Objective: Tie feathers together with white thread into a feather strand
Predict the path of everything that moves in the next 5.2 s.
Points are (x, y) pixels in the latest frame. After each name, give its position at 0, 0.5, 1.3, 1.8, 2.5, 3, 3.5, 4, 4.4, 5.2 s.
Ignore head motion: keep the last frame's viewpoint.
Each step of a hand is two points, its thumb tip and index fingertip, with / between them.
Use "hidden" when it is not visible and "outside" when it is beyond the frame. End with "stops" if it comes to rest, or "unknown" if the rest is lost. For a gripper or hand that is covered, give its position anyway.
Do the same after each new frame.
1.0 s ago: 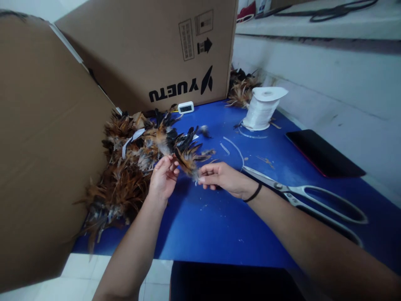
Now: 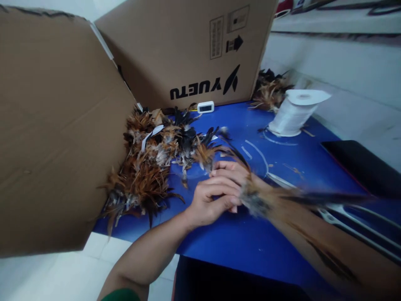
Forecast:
brown and grey feather bunch: (282, 209) (282, 231) (209, 148) (192, 145) (196, 142) (195, 144) (194, 145) (197, 145) (197, 145) (190, 143)
small brown feather tuft: (204, 156) (180, 171) hidden hidden hidden hidden hidden hidden hidden hidden
left hand: (244, 198)/(242, 210) (249, 218)/(253, 224) (210, 166)/(214, 170) (197, 158)/(196, 159) (198, 158)/(196, 159) (199, 158)/(198, 159) (197, 158)/(197, 159) (200, 158)/(198, 159) (200, 158)/(199, 160) (195, 156)/(195, 157)
right hand: (210, 174)/(212, 175) (177, 190)/(181, 193) (205, 166)/(206, 169) (217, 161)/(216, 164) (222, 155)/(221, 154) (235, 137)/(233, 137) (228, 175)/(220, 153) (226, 164)/(223, 149) (225, 152)/(226, 143) (227, 150)/(217, 149)

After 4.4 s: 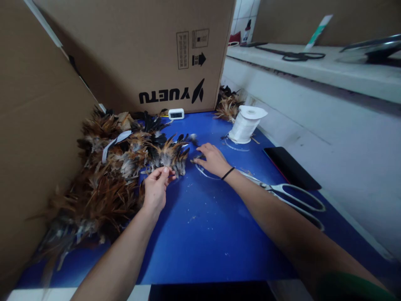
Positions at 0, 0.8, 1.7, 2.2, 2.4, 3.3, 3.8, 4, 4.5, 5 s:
brown and grey feather bunch: (167, 155) (159, 153) (161, 152) (175, 155) (182, 161) (175, 158) (178, 160) (178, 161) (179, 156) (181, 158)
dark feather: hidden hidden (202, 134) (202, 169) (200, 175) (199, 160) (199, 160) (199, 161) (190, 158) hidden
left hand: (170, 168)/(169, 169) (164, 166)/(165, 167) (164, 166)/(166, 167) (175, 172)/(178, 174) (180, 174)/(181, 176) (176, 171)/(176, 174) (180, 174)/(181, 177) (181, 174)/(182, 178) (180, 174)/(180, 177) (178, 173)/(180, 177)
right hand: (195, 159)/(196, 151) (197, 158)/(188, 157) (193, 129)/(194, 132) (188, 166)/(189, 161) (185, 172)/(188, 168) (182, 168)/(184, 165) (182, 168)/(185, 164) (182, 169)/(185, 165) (180, 171)/(183, 163) (176, 172)/(180, 172)

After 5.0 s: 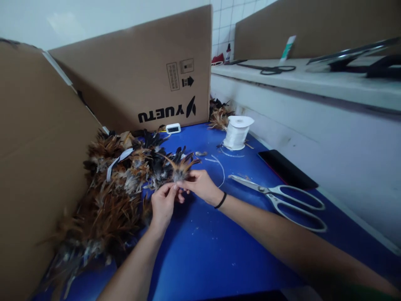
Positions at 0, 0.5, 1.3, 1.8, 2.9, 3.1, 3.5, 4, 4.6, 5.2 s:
brown and grey feather bunch: (180, 171) (180, 169) (182, 172) (183, 174) (183, 175) (183, 176) (171, 169) (154, 164) (156, 166) (165, 167)
left hand: (178, 185)/(181, 188) (177, 184)/(180, 188) (177, 187)/(180, 188) (181, 186)/(182, 190) (182, 190)/(183, 197) (182, 189)/(182, 195) (171, 183)/(171, 189) (159, 178)/(160, 179) (161, 178)/(162, 179) (168, 181)/(169, 184)
right hand: (176, 184)/(180, 184) (177, 182)/(180, 186) (176, 185)/(179, 187) (177, 185)/(182, 187) (179, 187)/(179, 189) (179, 186)/(178, 189) (182, 180)/(181, 181) (178, 186)/(179, 187) (178, 179)/(179, 177) (173, 176)/(179, 177)

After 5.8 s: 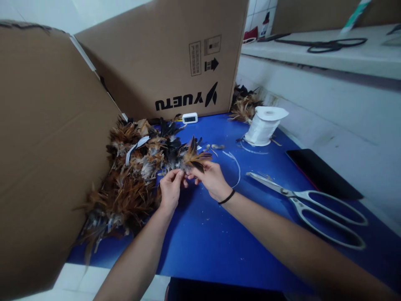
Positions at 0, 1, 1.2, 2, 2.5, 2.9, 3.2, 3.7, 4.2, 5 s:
brown and grey feather bunch: (191, 158) (192, 158) (193, 158) (189, 157) (190, 158) (190, 159) (192, 159) (191, 158) (193, 161) (174, 154)
left hand: (183, 171)/(185, 173) (186, 172)/(188, 176) (185, 171)/(187, 176) (186, 172)/(187, 177) (186, 173)/(187, 177) (184, 172)/(186, 175) (185, 173)/(187, 176) (188, 175)/(190, 181) (187, 174)/(187, 180) (175, 168)/(176, 170)
right hand: (188, 168)/(189, 168) (191, 171)/(190, 175) (193, 170)/(191, 172) (190, 170)/(188, 171) (187, 171)/(188, 173) (185, 173)/(187, 175) (186, 170)/(187, 175) (188, 172)/(191, 176) (188, 171)/(189, 174) (202, 171)/(201, 173)

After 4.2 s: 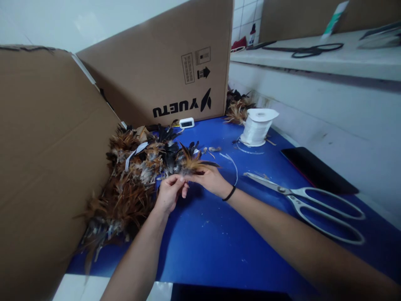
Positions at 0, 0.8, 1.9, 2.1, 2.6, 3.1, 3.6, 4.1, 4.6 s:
brown and grey feather bunch: (190, 164) (171, 158) (164, 157) (164, 157) (179, 160) (179, 160) (169, 156) (160, 156) (158, 155)
left hand: (185, 177)/(185, 183) (173, 171)/(174, 173) (169, 170)/(170, 172) (168, 170)/(169, 172) (181, 174)/(181, 178) (179, 174)/(179, 176) (174, 172)/(174, 175) (167, 170)/(168, 173) (164, 170)/(165, 173)
right hand: (185, 174)/(187, 177) (201, 174)/(200, 176) (193, 164)/(195, 162) (196, 162)/(197, 159) (193, 172)/(193, 163) (191, 185)/(186, 176) (186, 184)/(187, 186) (195, 174)/(197, 175) (194, 169)/(193, 167)

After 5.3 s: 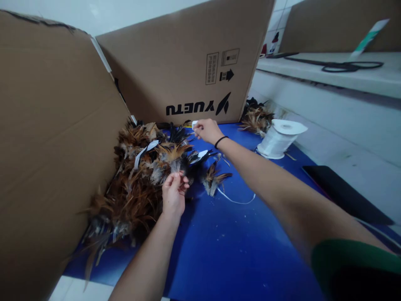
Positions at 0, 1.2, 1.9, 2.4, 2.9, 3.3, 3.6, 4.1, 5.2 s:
brown and grey feather bunch: (174, 157) (186, 162) (205, 169) (200, 167) (193, 164) (200, 166) (208, 170) (201, 169) (216, 174)
small grey-brown feather: hidden (209, 181) (210, 189) (206, 189) (204, 188) (207, 186) (211, 185) (219, 176) hidden
left hand: (181, 173)/(180, 176) (190, 176)/(191, 178) (205, 184)/(204, 187) (203, 183)/(201, 185) (196, 180)/(195, 182) (203, 184)/(200, 185) (208, 186)/(205, 189) (203, 181)/(200, 185) (205, 185)/(206, 189)
right hand: (194, 132)/(192, 132) (220, 194)/(220, 196) (218, 196)/(217, 199) (212, 197)/(211, 189) (213, 195)/(209, 196) (208, 198)/(209, 198) (213, 191)/(216, 192) (219, 185)/(222, 185) (215, 186)/(217, 189)

